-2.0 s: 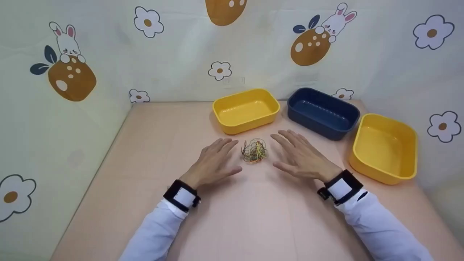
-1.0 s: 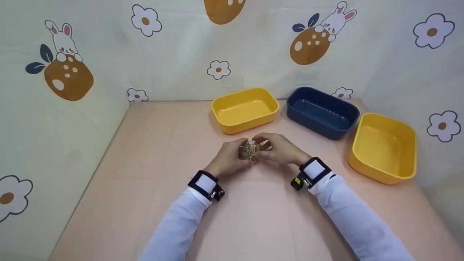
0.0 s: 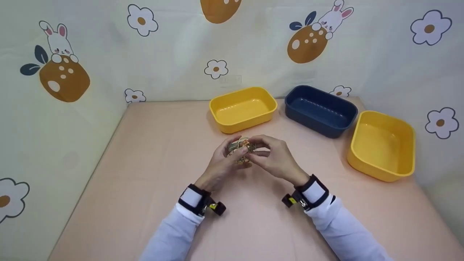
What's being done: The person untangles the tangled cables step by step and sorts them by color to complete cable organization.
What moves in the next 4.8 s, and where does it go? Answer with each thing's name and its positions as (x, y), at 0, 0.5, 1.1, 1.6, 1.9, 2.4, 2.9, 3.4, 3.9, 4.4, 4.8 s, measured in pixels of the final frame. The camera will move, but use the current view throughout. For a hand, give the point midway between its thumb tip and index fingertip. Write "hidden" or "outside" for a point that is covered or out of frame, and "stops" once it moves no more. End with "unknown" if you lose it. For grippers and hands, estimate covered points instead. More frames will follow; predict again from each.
tangled bundle of colored wires: (241, 151) (239, 153) (238, 155) (236, 153) (236, 154) (232, 153) (228, 151) (222, 152) (210, 145) (203, 143) (199, 142)
green wire: hidden hidden hidden (253, 149) (254, 149) (255, 149) (260, 146) (263, 145) (268, 136) (287, 128) (306, 121)
yellow wire: hidden hidden hidden hidden hidden hidden hidden hidden hidden (235, 132) (217, 128)
left hand: (241, 144) (242, 150) (245, 153) (243, 153) (246, 156) (242, 150) (238, 151) (232, 150) (217, 142) (211, 139) (206, 136)
right hand: (244, 151) (248, 150) (250, 150) (251, 152) (251, 153) (253, 154) (264, 150) (271, 149) (284, 141) (302, 133) (319, 128)

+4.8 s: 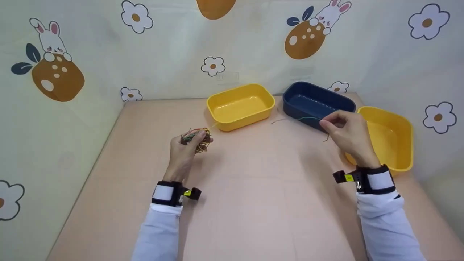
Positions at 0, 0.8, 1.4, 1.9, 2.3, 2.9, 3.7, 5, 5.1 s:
tangled bundle of colored wires: (196, 140) (207, 143) (214, 146) (222, 149) (228, 153) (232, 154) (226, 153) stops
green wire: (304, 117) (398, 118) (364, 146) (364, 151) (364, 157) stops
yellow wire: (215, 125) (232, 127) (240, 133) (247, 137) (253, 141) (254, 148) (267, 134) (277, 128) (277, 128)
left hand: (204, 134) (216, 139) (223, 143) (232, 147) (237, 151) (241, 157) (236, 154) stops
right hand: (318, 124) (402, 128) (381, 143) (321, 130) (261, 142) (252, 151) (277, 132) (286, 127) (285, 128)

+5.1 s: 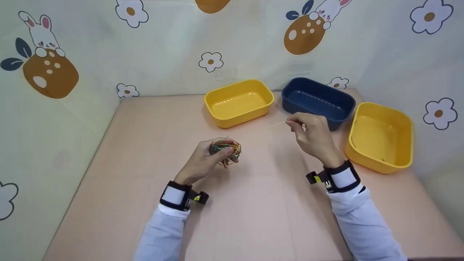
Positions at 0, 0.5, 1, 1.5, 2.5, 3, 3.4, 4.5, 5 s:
tangled bundle of colored wires: (225, 152) (228, 154) (230, 156) (230, 157) (217, 148) (215, 145) (216, 145) (227, 147) (229, 149)
yellow wire: (276, 125) (271, 130) (265, 133) (274, 128) (315, 88) (320, 89) (312, 106) (320, 117) (320, 117)
left hand: (232, 149) (235, 153) (237, 155) (237, 158) (225, 147) (223, 142) (223, 142) (234, 143) (237, 146)
right hand: (284, 125) (273, 132) (266, 135) (275, 129) (326, 101) (325, 92) (316, 105) (248, 150) (246, 155)

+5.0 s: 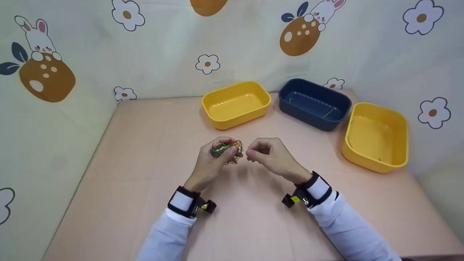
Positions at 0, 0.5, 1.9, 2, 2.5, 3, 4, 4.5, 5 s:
tangled bundle of colored wires: (227, 151) (226, 151) (220, 151) (220, 151) (216, 149) (211, 144) (213, 144) (219, 148) (228, 155)
yellow wire: (245, 153) (248, 152) (266, 134) (266, 134) (266, 145) (301, 105) (315, 106) (319, 104) (319, 104)
left hand: (234, 147) (233, 149) (229, 149) (229, 148) (225, 146) (219, 142) (221, 143) (227, 146) (236, 152)
right hand: (243, 156) (249, 147) (271, 136) (271, 138) (275, 148) (304, 114) (315, 105) (290, 114) (246, 149)

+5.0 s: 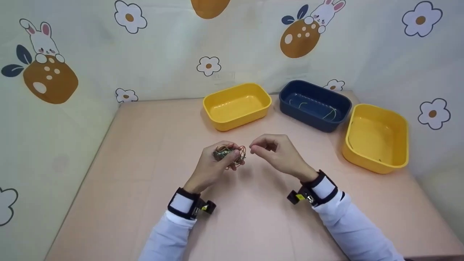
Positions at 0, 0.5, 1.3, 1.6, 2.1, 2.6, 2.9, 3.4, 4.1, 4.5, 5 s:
tangled bundle of colored wires: (230, 156) (234, 158) (231, 157) (231, 157) (230, 157) (227, 156) (222, 154) (222, 154) (213, 146) stops
red wire: hidden (247, 153) (252, 147) (254, 146) (256, 148) (259, 145) (255, 146) (265, 136) (277, 100) (249, 93) (231, 119)
left hand: (237, 153) (242, 158) (240, 158) (239, 159) (239, 159) (236, 156) (232, 153) (231, 154) (221, 144) stops
right hand: (247, 150) (245, 156) (250, 152) (252, 151) (253, 151) (255, 145) (258, 149) (276, 135) (287, 108) (252, 96) (244, 109)

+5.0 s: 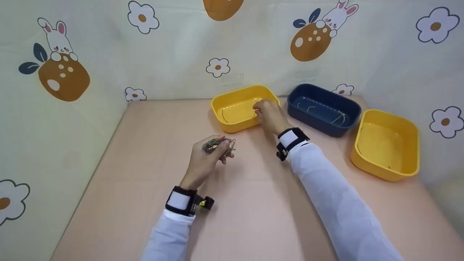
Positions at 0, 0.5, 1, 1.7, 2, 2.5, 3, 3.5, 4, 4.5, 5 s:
tangled bundle of colored wires: (219, 146) (224, 147) (241, 144) (241, 143) (239, 144) (240, 150) (240, 150) (232, 146) (227, 142) stops
yellow wire: hidden hidden (257, 143) (262, 143) (266, 139) (274, 135) (281, 130) (283, 123) (304, 97) (325, 91) (320, 103)
left hand: (228, 144) (233, 145) (250, 142) (249, 141) (247, 142) (249, 151) (250, 153) (243, 149) (237, 143) stops
right hand: (252, 112) (256, 128) (255, 147) (266, 141) (276, 135) (289, 125) (301, 117) (317, 111) (344, 98) (360, 88) (344, 95)

